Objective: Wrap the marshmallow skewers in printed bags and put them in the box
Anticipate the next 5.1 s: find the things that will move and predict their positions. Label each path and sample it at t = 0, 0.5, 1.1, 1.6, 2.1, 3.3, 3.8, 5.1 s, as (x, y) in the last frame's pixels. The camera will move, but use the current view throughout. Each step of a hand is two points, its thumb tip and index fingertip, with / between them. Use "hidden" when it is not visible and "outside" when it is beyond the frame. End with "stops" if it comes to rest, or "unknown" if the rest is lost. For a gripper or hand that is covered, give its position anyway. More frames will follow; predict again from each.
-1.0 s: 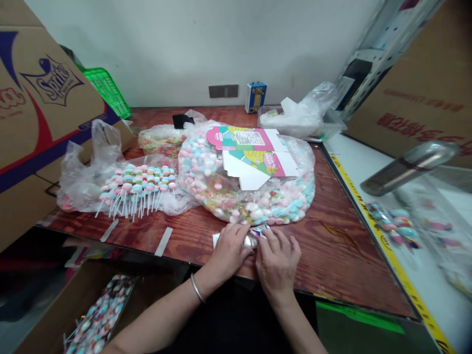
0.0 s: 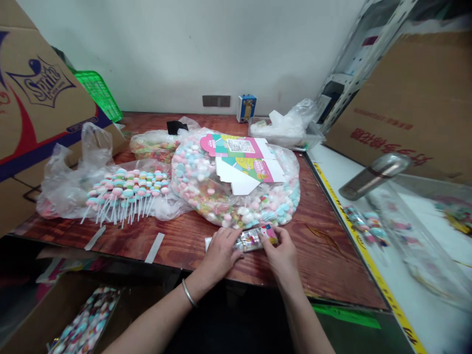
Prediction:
printed clear candy bag: (254, 237) (250, 237) (288, 246) (295, 276) (326, 276) (148, 215) (66, 223) (104, 265)
left hand: (242, 252)/(246, 230) (242, 252)/(245, 230) (278, 239)/(281, 233) (269, 239)/(266, 239) (268, 233)/(262, 237) (168, 214)/(169, 221) (97, 227)/(101, 234) (167, 225)/(171, 230)
right hand: (262, 233)/(267, 227) (272, 230)/(270, 221) (298, 243)/(291, 236) (293, 261)/(293, 283) (330, 289)/(319, 268) (222, 224)/(218, 219) (166, 195)/(165, 199) unknown

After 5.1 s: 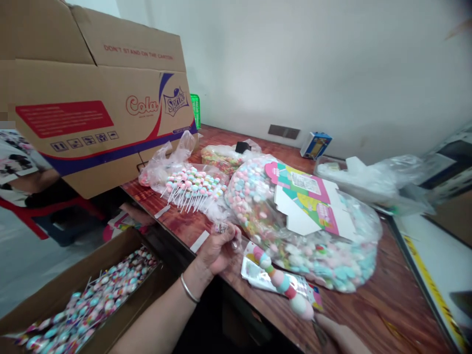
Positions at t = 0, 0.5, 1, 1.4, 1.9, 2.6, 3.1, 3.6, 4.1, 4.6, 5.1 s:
printed clear candy bag: (235, 239) (252, 247) (256, 248) (260, 250) (264, 257) (267, 251) (282, 256) (296, 268) (301, 269) (334, 305) (340, 297)
pastel marshmallow skewer: hidden hidden (273, 278) (270, 279) (263, 254) (267, 253) (284, 260) (297, 274) (300, 270) (334, 305) (334, 296)
gold twist tie: hidden hidden hidden hidden hidden hidden hidden hidden hidden (317, 305) (308, 293)
left hand: (235, 228)/(233, 233) (255, 230)/(254, 234) (264, 236)/(261, 241) (270, 239)/(266, 245) (277, 247)/(271, 251) (289, 266)/(297, 260) (305, 286)/(306, 288) (314, 306)/(307, 303) (304, 289)/(297, 283) (299, 294)/(312, 301) (310, 293)/(311, 292)

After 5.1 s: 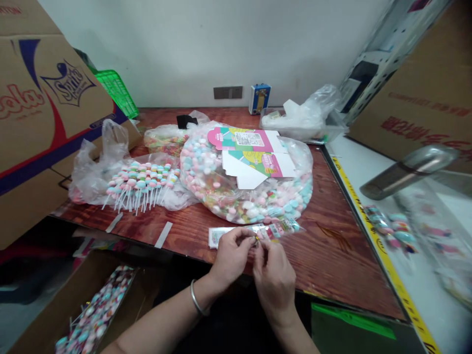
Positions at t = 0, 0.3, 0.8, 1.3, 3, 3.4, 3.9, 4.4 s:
printed clear candy bag: (279, 230) (263, 216) (277, 219) (274, 221) (123, 280) hidden hidden hidden
pastel marshmallow skewer: (274, 231) (262, 218) (275, 221) (272, 223) (123, 280) hidden hidden hidden
printed clear candy bag: hidden hidden hidden hidden (239, 236) (251, 234) (266, 232) (250, 237)
left hand: (257, 238)/(258, 237) (259, 233)/(259, 234) (252, 236)/(258, 236) (258, 236)/(258, 234) (133, 279)/(132, 270) (247, 253)/(256, 243) (255, 232)/(264, 230) (241, 224)/(236, 230)
right hand: (259, 246)/(257, 244) (260, 238)/(265, 229) (252, 240)/(250, 237) (260, 241)/(259, 245) (271, 233)/(274, 234) (269, 234)/(268, 235) (279, 233)/(283, 234) (262, 245)/(259, 254)

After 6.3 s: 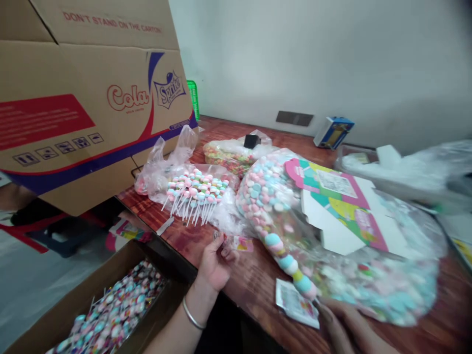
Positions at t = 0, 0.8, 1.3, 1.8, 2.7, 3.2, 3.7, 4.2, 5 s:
printed clear candy bag: (236, 243) (299, 287) (308, 294) (318, 305) (325, 309) (320, 294) (332, 301) (352, 331) (357, 325)
pastel marshmallow skewer: (291, 265) (325, 317) outside outside (350, 338) (341, 312) (358, 326) outside (385, 342)
left hand: (223, 232)/(221, 238) (312, 271)/(309, 269) (333, 286)/(328, 288) (353, 301)/(342, 304) (372, 327)/(366, 333) outside/(394, 352) outside outside (376, 349)/(375, 350)

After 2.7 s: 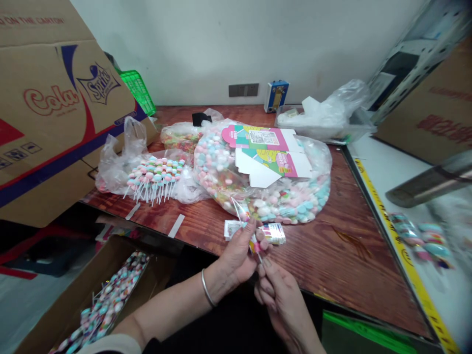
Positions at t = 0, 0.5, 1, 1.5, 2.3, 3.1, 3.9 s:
printed clear candy bag: (247, 224) (249, 218) (257, 220) (268, 230) (277, 227) (284, 227) (274, 214)
pastel marshmallow skewer: (249, 230) (251, 220) (259, 224) (269, 235) (275, 227) (283, 227) (273, 217)
gold twist tie: hidden hidden hidden hidden (344, 234) (267, 233) (267, 232)
left hand: (255, 217)/(260, 225) (270, 234)/(280, 231) (273, 239)/(283, 240) (283, 257)/(284, 263) (268, 232)/(271, 235) (264, 235)/(271, 231) (273, 231)/(272, 232)
right hand: (264, 256)/(261, 276) (267, 255)/(274, 237) (274, 257)/(267, 246) (286, 264)/(272, 270) (347, 239)/(341, 240) (271, 236)/(267, 240) (273, 236)/(270, 232)

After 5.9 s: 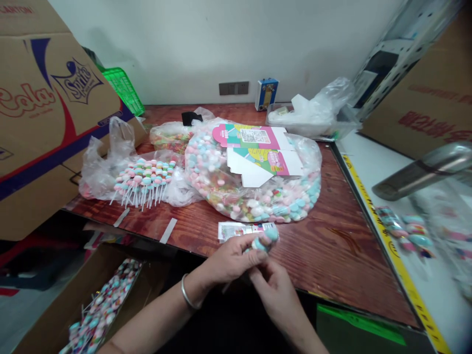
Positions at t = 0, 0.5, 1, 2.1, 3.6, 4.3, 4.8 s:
printed clear candy bag: (265, 239) (124, 266) hidden hidden hidden hidden hidden
pastel marshmallow skewer: (264, 241) (124, 266) hidden hidden hidden hidden hidden
printed clear candy bag: hidden (237, 231) (237, 231) (297, 223) (251, 241) (239, 231) (205, 221)
left hand: (266, 251)/(276, 251) (131, 259)/(126, 259) (254, 246)/(260, 231) (268, 255)/(266, 231) (249, 227)/(248, 232) (240, 220)/(238, 222) (203, 211)/(203, 217)
right hand: (250, 260)/(245, 264) (260, 233)/(258, 231) (259, 236)/(258, 232) (318, 237)/(317, 233) (263, 246)/(271, 267) (259, 242)/(255, 236) (230, 227)/(231, 222)

